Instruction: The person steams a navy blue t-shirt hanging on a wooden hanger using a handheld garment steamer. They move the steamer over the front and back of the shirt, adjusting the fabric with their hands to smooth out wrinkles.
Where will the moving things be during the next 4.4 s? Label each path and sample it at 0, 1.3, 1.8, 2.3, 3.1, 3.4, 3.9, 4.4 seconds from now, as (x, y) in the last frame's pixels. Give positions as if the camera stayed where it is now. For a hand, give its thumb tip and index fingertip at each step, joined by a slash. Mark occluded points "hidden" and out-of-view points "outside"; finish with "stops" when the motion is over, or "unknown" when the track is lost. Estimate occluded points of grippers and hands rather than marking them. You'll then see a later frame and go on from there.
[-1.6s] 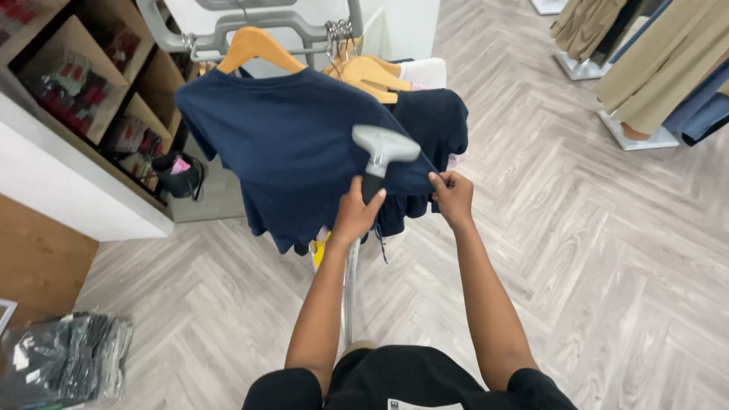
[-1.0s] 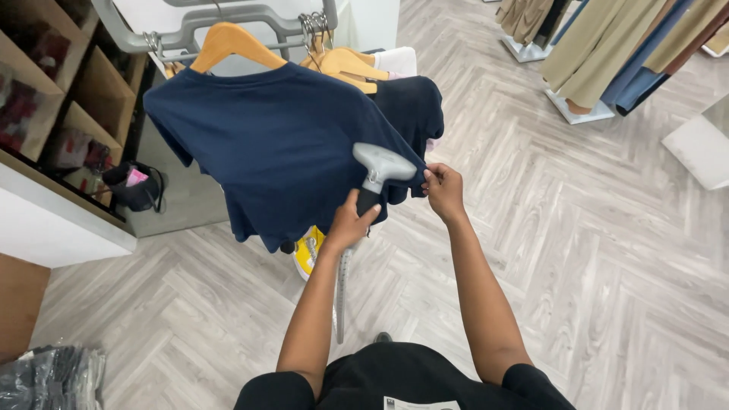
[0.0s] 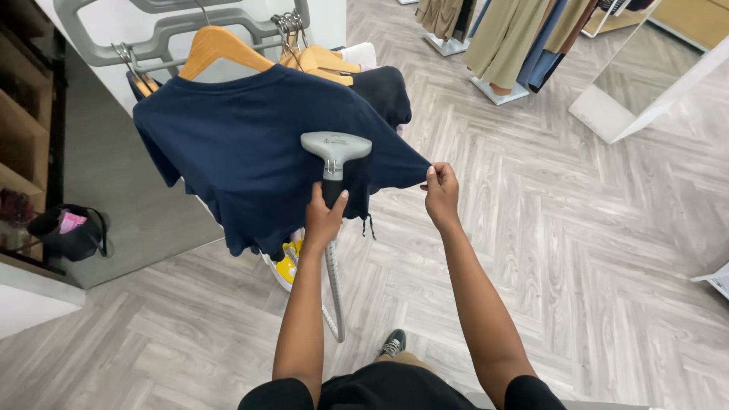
grey handheld garment steamer: (335, 158) (310, 138) (323, 181) (348, 163) (374, 190) (373, 196) (369, 202) (355, 208)
plain navy t-shirt on wooden hanger: (264, 150) (254, 149) (257, 147) (276, 136) (294, 136) (296, 140) (301, 137) (308, 138)
left hand: (343, 192)/(329, 187) (330, 167)/(310, 167) (339, 202)/(321, 203) (364, 186)/(344, 186) (386, 217)/(368, 213) (382, 220)/(363, 214) (384, 226)/(363, 223) (373, 233)/(352, 232)
right hand: (433, 167)/(426, 169) (336, 175)/(345, 161) (343, 147)/(349, 149) (375, 153)/(382, 151) (394, 158)/(400, 153) (397, 158)/(400, 152) (400, 158)/(402, 154) (406, 154)/(406, 151)

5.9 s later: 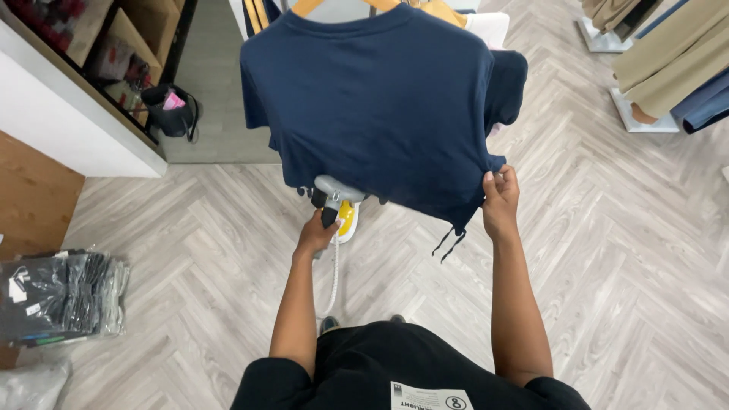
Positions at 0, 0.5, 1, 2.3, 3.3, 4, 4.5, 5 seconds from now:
grey handheld garment steamer: (335, 196) (257, 133) (370, 41) outside (249, 126) (319, 113) (375, 101) (476, 65)
plain navy t-shirt on wooden hanger: (376, 108) (350, 104) (294, 97) (324, 148) (238, 235) (223, 206) (201, 212) (315, 159)
left hand: (339, 220)/(326, 214) (267, 173)/(265, 176) (343, 114)/(348, 70) (312, 95)/(310, 90) (263, 215)/(247, 213) (290, 191)/(288, 192) (270, 130)/(256, 139) (397, 85)/(389, 91)
right hand: (490, 174)/(489, 171) (448, 135)/(469, 125) (355, 88)/(358, 77) (388, 53)/(401, 37) (239, 191)/(253, 171) (293, 155)/(307, 159) (343, 145)/(348, 140) (428, 101)/(436, 87)

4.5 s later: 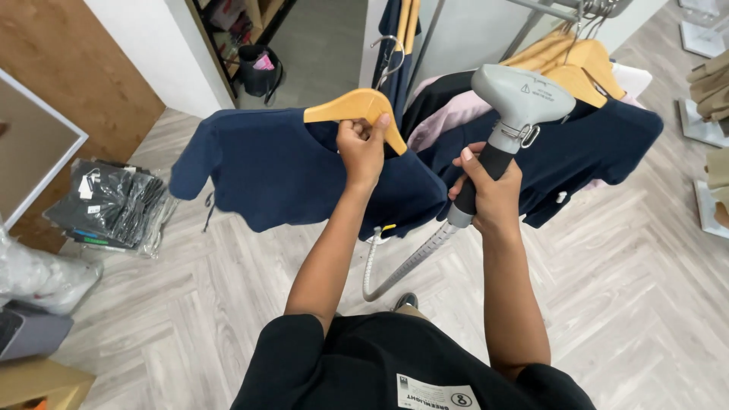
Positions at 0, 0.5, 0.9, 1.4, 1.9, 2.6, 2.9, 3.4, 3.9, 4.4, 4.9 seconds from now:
grey handheld garment steamer: (515, 116) (634, 110) (678, 42) (664, 18) (668, 1) (600, 45) (535, 57) (511, 57) (396, 44) (420, 84) (508, 90)
plain navy t-shirt on wooden hanger: (302, 171) (428, 154) (448, 168) (466, 177) (473, 151) (535, 157) stops
navy Luckygirl print t-shirt on wooden hanger: (388, 63) (388, 63) (388, 63) (388, 63) (388, 63) (388, 63) (391, 116) (373, 119) (350, 157) (292, 161) (351, 193)
left hand: (387, 114)/(370, 119) (531, 107)/(517, 111) (545, 137)/(541, 129) (562, 124)/(550, 133) (579, 87)/(566, 84) (494, 105)/(496, 118) (401, 38)/(390, 42) (388, 20)/(383, 46) (343, 85)/(347, 94) (378, 114)/(375, 121) (442, 158)/(456, 159)
right hand: (465, 149)/(469, 146) (567, 131)/(577, 120) (604, 67)/(625, 65) (595, 55)/(606, 67) (604, 42)/(610, 44) (557, 75)/(561, 86) (499, 87)/(505, 99) (468, 86)/(476, 98) (360, 89)/(365, 82) (379, 129)/(382, 111) (457, 125)/(471, 111)

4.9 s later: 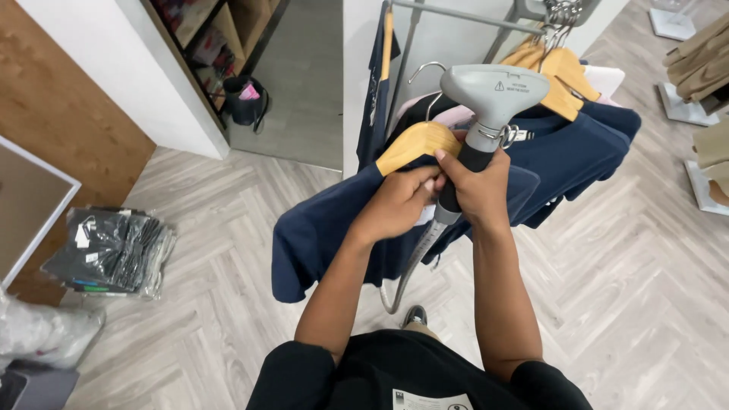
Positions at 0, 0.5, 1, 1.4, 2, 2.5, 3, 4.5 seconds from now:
grey handheld garment steamer: (490, 110) (547, 99) (576, 92) (532, 100) (614, 39) outside (515, 80) (512, 90)
navy Luckygirl print t-shirt on wooden hanger: (347, 228) (457, 220) (495, 194) (470, 205) (488, 173) (462, 128) (452, 133) (451, 137)
left hand: (434, 183)/(448, 182) (486, 72)/(498, 88) (500, 61)/(515, 88) (483, 89)/(486, 130) (464, 120)/(425, 119) (434, 40)/(397, 43) (448, 95)/(452, 65) (380, 79)/(365, 58)
right hand: (445, 149)/(456, 132) (487, 142)/(502, 138) (518, 134)/(529, 134) (484, 152)/(497, 145) (542, 75)/(563, 69) (513, 23)/(533, 12) (474, 110)/(491, 99) (481, 118)/(492, 118)

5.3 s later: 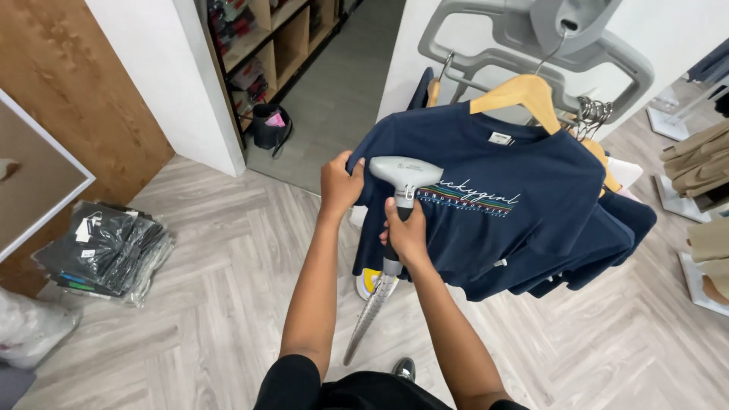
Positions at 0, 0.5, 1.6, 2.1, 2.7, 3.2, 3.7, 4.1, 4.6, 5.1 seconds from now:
grey handheld garment steamer: (406, 183) (408, 158) (401, 137) (407, 136) (433, 141) (450, 157) (410, 177) (368, 200) (373, 201) (345, 211)
navy Luckygirl print t-shirt on wooden hanger: (473, 194) (472, 195) (459, 194) (461, 196) (463, 197) (464, 197) (460, 198) (457, 196) (448, 193) (442, 192)
left hand: (363, 158)/(358, 155) (327, 165)/(329, 172) (297, 172)/(307, 186) (296, 177)/(305, 193) (295, 185)/(304, 201) (295, 191)/(306, 202) (292, 191)/(305, 201) (295, 190)/(307, 200) (283, 188)/(296, 201) (281, 187)/(292, 200)
right hand: (390, 197)/(393, 207) (391, 172)/(397, 183) (383, 160)/(395, 164) (392, 157)/(403, 161) (422, 161)/(431, 166) (439, 174)/(444, 180) (402, 194)/(409, 198) (362, 217)/(371, 220) (362, 224)/(376, 225) (338, 235)/(353, 233)

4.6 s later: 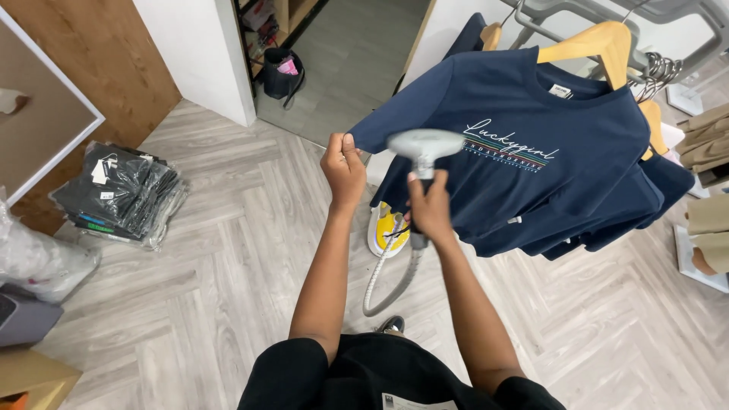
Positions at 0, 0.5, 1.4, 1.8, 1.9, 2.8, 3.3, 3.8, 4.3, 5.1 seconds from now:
grey handheld garment steamer: (425, 154) (396, 163) (565, 130) (544, 140) (584, 140) (467, 180) (551, 124) (439, 178) (419, 166) (385, 191)
navy Luckygirl print t-shirt on wooden hanger: (513, 148) (506, 147) (509, 147) (499, 148) (497, 152) (497, 150) (493, 147) (494, 150) (482, 140) (480, 141)
left hand: (343, 134)/(354, 148) (341, 133)/(350, 147) (347, 115)/(358, 126) (397, 144)/(417, 148) (428, 173)/(428, 169) (374, 176)/(382, 183) (385, 178)/(375, 171) (366, 182)/(366, 186) (356, 171)/(349, 171) (337, 168)/(329, 184)
right hand: (413, 176)/(424, 178) (389, 186)/(401, 185) (554, 143)/(550, 153) (533, 156)/(534, 163) (569, 151)/(566, 161) (462, 201)/(463, 202) (540, 139)/(534, 147) (431, 194)/(434, 198) (410, 181)/(413, 187) (380, 200)/(386, 207)

